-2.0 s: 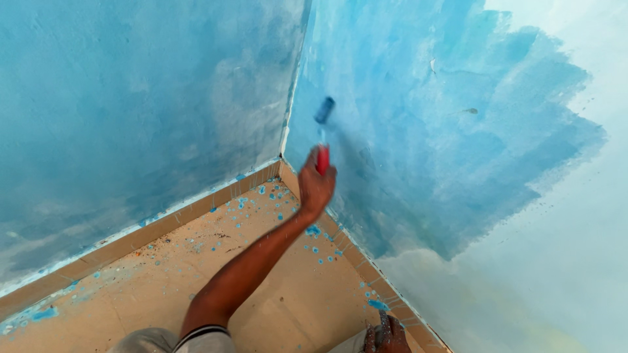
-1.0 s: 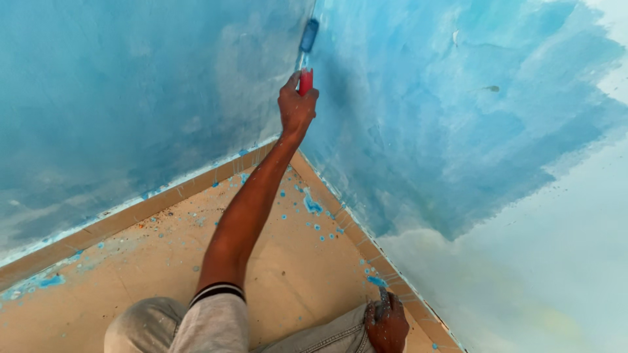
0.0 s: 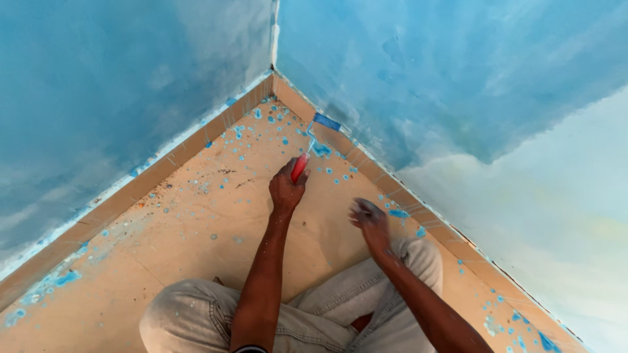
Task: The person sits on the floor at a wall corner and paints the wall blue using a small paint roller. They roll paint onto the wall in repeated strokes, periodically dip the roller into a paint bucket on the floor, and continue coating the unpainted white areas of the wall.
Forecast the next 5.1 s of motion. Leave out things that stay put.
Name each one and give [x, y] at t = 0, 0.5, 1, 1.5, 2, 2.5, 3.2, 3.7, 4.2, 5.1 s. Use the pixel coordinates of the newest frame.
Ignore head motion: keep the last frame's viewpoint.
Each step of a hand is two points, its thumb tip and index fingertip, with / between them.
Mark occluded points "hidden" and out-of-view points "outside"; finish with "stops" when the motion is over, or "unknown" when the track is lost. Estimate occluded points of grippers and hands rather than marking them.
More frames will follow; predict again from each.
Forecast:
small paint roller with red handle: [311, 145] [304, 129] [308, 118] [319, 104] [312, 106] [302, 123] [343, 143] [364, 136] [360, 137] [379, 160]
left hand: [308, 168]/[299, 153] [293, 145]/[291, 136] [296, 135]/[296, 126] [306, 122]/[307, 112] [300, 126]/[299, 115] [289, 138]/[290, 130] [339, 153]/[340, 144] [361, 147]/[374, 147] [366, 153]/[375, 146] [385, 167]/[398, 174]
right hand: [356, 205]/[355, 197] [289, 137]/[285, 145] [289, 123]/[288, 129] [298, 113]/[299, 119] [291, 114]/[292, 118] [282, 125]/[282, 131] [329, 151]/[335, 160] [357, 146]/[368, 164] [357, 153]/[369, 161] [372, 173]/[382, 179]

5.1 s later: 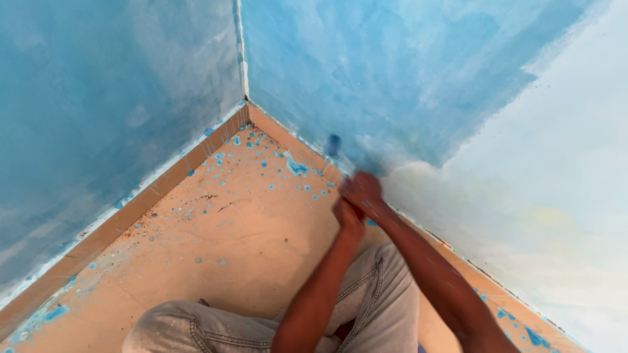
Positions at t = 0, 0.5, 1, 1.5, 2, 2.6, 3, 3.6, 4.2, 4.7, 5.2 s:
small paint roller with red handle: [341, 168] [322, 159] [339, 183] [344, 192] [306, 159] [322, 179] [315, 169] [351, 197] [290, 138] [358, 208] [329, 217]
left hand: [345, 173]/[357, 179] [325, 169]/[336, 166] [339, 187]/[350, 188] [341, 202]/[352, 202] [305, 167]/[315, 167] [317, 187]/[327, 188] [313, 179]/[322, 175] [344, 205]/[356, 208] [293, 156]/[301, 148] [355, 228]/[361, 227] [319, 237]/[321, 227]
right hand: [338, 181]/[350, 186] [321, 176]/[332, 178] [333, 198]/[343, 202] [335, 210]/[346, 214] [304, 177]/[314, 180] [317, 196]/[328, 202] [312, 187]/[320, 192] [341, 208]/[351, 218] [291, 156]/[299, 159] [347, 224]/[353, 227] [316, 225]/[312, 228]

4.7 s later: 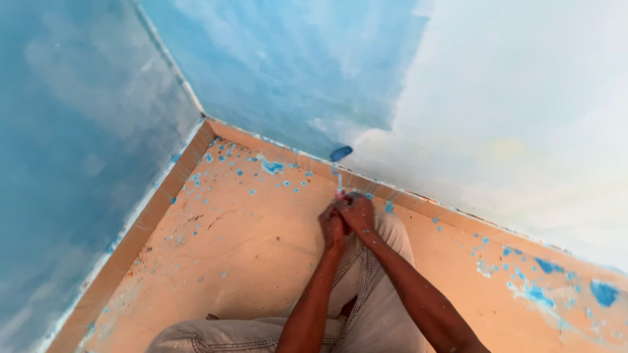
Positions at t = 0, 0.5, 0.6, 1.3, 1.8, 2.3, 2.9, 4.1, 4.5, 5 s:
small paint roller with red handle: [339, 181] [316, 197] [317, 194] [323, 182] [327, 172] [331, 171] [329, 189] [330, 196] [335, 167] [335, 170]
left hand: [341, 200]/[347, 198] [311, 218]/[310, 208] [312, 216]/[312, 207] [317, 197]/[318, 193] [322, 192]/[320, 183] [326, 189]/[326, 182] [322, 203]/[324, 203] [325, 212]/[324, 211] [335, 192]/[331, 181] [334, 190]/[340, 189]
right hand: [333, 198]/[341, 200] [305, 207]/[302, 211] [307, 204]/[304, 208] [311, 191]/[309, 196] [315, 183]/[314, 186] [319, 182]/[319, 183] [320, 194]/[319, 199] [322, 203]/[319, 208] [326, 182]/[328, 186] [327, 184]/[335, 186]

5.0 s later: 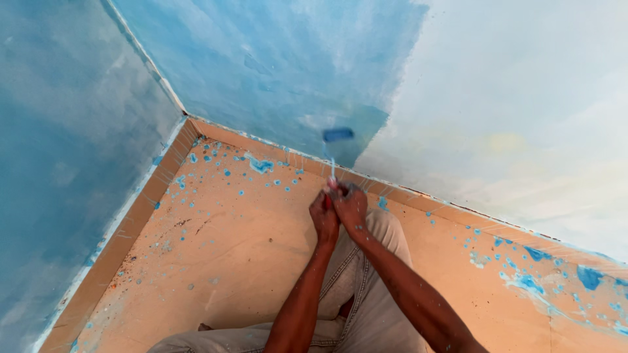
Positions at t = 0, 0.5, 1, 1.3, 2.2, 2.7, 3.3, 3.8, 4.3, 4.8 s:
small paint roller with red handle: [333, 168] [342, 174] [339, 160] [322, 153] [310, 162] [317, 188] [315, 185] [324, 134] [322, 152] [336, 141]
left hand: [333, 189]/[338, 188] [342, 192]/[346, 187] [339, 177]/[347, 171] [327, 174]/[336, 168] [313, 185]/[321, 180] [313, 207]/[311, 199] [310, 199]/[308, 196] [318, 166]/[318, 157] [316, 173]/[315, 164] [331, 162]/[329, 153]
right hand: [325, 184]/[333, 184] [334, 188]/[345, 190] [336, 175]/[349, 180] [319, 169]/[335, 174] [306, 178]/[321, 184] [305, 198]/[307, 203] [303, 192]/[302, 198] [312, 159]/[314, 159] [310, 168]/[312, 169] [322, 157]/[323, 158]

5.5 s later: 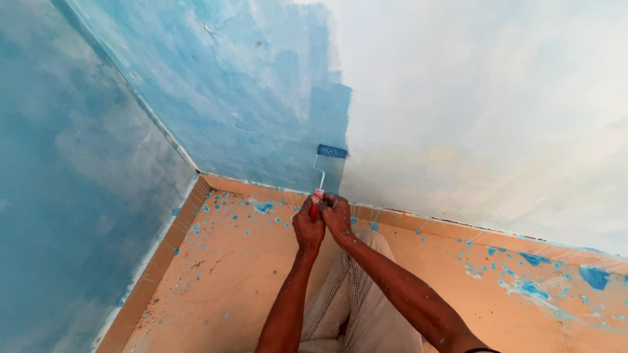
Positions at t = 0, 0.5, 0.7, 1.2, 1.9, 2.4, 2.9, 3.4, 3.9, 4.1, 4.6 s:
small paint roller with red handle: [322, 179] [324, 167] [327, 149] [323, 156] [318, 128] [328, 130] [330, 123] [312, 106] [353, 150] [323, 126] [347, 165]
left hand: [320, 193]/[321, 190] [322, 184]/[321, 176] [327, 170]/[327, 164] [323, 170]/[322, 162] [316, 147]/[316, 142] [326, 154]/[326, 149] [331, 154]/[338, 152] [322, 130]/[336, 132] [364, 169]/[370, 169] [335, 147]/[343, 145] [348, 181]/[362, 181]
right hand: [313, 192]/[314, 196] [316, 181]/[319, 187] [317, 168]/[321, 174] [311, 168]/[317, 174] [307, 147]/[310, 149] [317, 151]/[322, 153] [325, 152]/[331, 156] [314, 126]/[327, 132] [351, 167]/[363, 167] [323, 145]/[338, 146] [343, 180]/[356, 181]

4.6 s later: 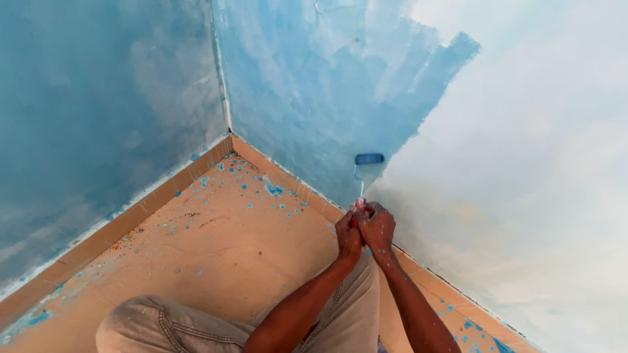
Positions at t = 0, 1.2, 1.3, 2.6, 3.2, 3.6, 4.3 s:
small paint roller with red handle: [362, 188] [300, 117] [319, 141] [285, 121] [306, 147] [298, 130] [295, 98]
left hand: [356, 203]/[369, 209] [303, 134]/[314, 141] [319, 160]/[329, 161] [285, 143]/[296, 143] [305, 164]/[314, 165] [296, 152]/[306, 153] [294, 126]/[303, 120]
right hand: [352, 200]/[363, 206] [297, 133]/[314, 143] [312, 157]/[328, 165] [284, 140]/[293, 146] [300, 159]/[309, 162] [293, 146]/[302, 148] [291, 120]/[300, 126]

